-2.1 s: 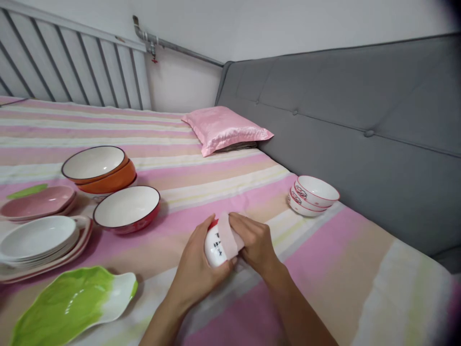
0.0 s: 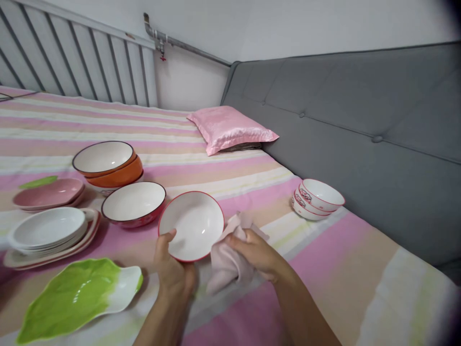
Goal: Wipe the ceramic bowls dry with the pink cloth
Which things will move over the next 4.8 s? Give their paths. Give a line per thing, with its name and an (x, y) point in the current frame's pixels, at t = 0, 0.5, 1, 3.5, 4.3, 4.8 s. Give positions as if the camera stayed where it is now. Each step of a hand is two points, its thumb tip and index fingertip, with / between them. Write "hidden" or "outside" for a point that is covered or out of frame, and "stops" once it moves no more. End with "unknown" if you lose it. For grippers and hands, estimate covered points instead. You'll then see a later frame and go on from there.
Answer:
white floral bowl with red rim: (191, 226) (205, 231) (203, 226) hidden (232, 256) (230, 252)
pink cloth: (232, 254) (261, 219) (232, 229) (248, 234) (246, 259) (246, 253)
left hand: (177, 227)/(175, 214) (190, 225)/(189, 217) (201, 223)/(204, 220) unknown
right hand: (226, 233)/(220, 232) (283, 202)/(278, 212) (210, 253)/(202, 229) (276, 217)/(259, 231) (245, 228)/(229, 220) (244, 225)/(232, 218)

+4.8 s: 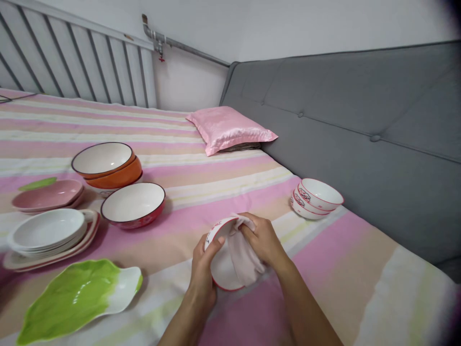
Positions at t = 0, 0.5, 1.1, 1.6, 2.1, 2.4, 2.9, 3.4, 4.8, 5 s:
white floral bowl with red rim: (230, 252) (217, 239) (220, 228) (220, 234) (217, 243) (220, 238) (220, 237) (216, 248) (220, 245) (227, 241)
pink cloth: (245, 253) (235, 255) (236, 249) (235, 233) (227, 242) (238, 234) (239, 235) (226, 249) (231, 244) (240, 236)
left hand: (223, 236)/(223, 228) (206, 235)/(201, 221) (219, 235)/(203, 217) (217, 243)/(217, 217) (222, 249)/(215, 224) (221, 247)/(211, 221) (222, 246)/(211, 221) (224, 248)/(219, 231) (226, 254)/(223, 220) (225, 257)/(222, 220)
right hand: (243, 225)/(231, 217) (227, 230)/(222, 225) (224, 229)/(223, 221) (239, 232)/(225, 214) (228, 237)/(216, 223) (232, 237)/(223, 216) (232, 240)/(224, 214) (223, 237)/(211, 229) (229, 229)/(218, 224) (233, 233)/(226, 217)

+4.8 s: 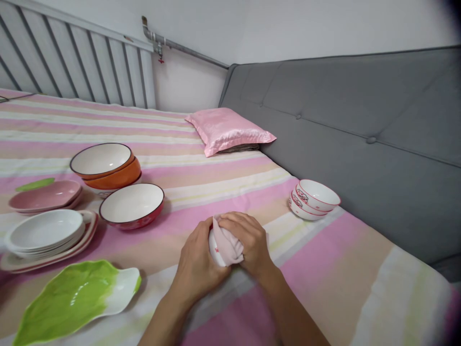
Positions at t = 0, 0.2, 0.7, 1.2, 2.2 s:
white floral bowl with red rim: (219, 246) (225, 241) (228, 240) (216, 246) (202, 229)
pink cloth: (229, 244) (239, 236) (247, 231) (227, 245) (245, 242)
left hand: (225, 254)/(221, 220) (224, 258)/(221, 221) (224, 258)/(222, 220) (223, 256)/(216, 217) (189, 229)/(187, 222)
right hand: (228, 230)/(217, 225) (232, 234)/(225, 217) (233, 230)/(227, 214) (225, 237)/(214, 223) (236, 235)/(232, 218)

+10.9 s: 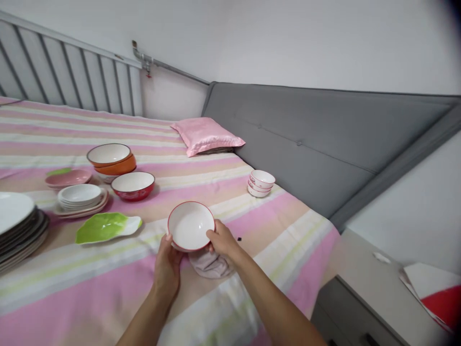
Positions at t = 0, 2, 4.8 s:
white floral bowl with red rim: (191, 227) (258, 176) (236, 183)
pink cloth: (210, 263) (210, 263) (219, 256)
stack of white floral bowls: (261, 184) (261, 184) (215, 177)
left hand: (174, 233)/(180, 229) (183, 232)/(190, 234) (194, 239)/(196, 246)
right hand: (210, 234)/(207, 229) (261, 174)/(269, 174) (211, 174)/(217, 175)

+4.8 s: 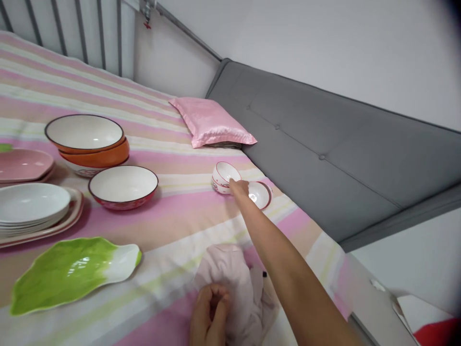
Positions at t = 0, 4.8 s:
white floral bowl with red rim: (259, 195) (234, 166)

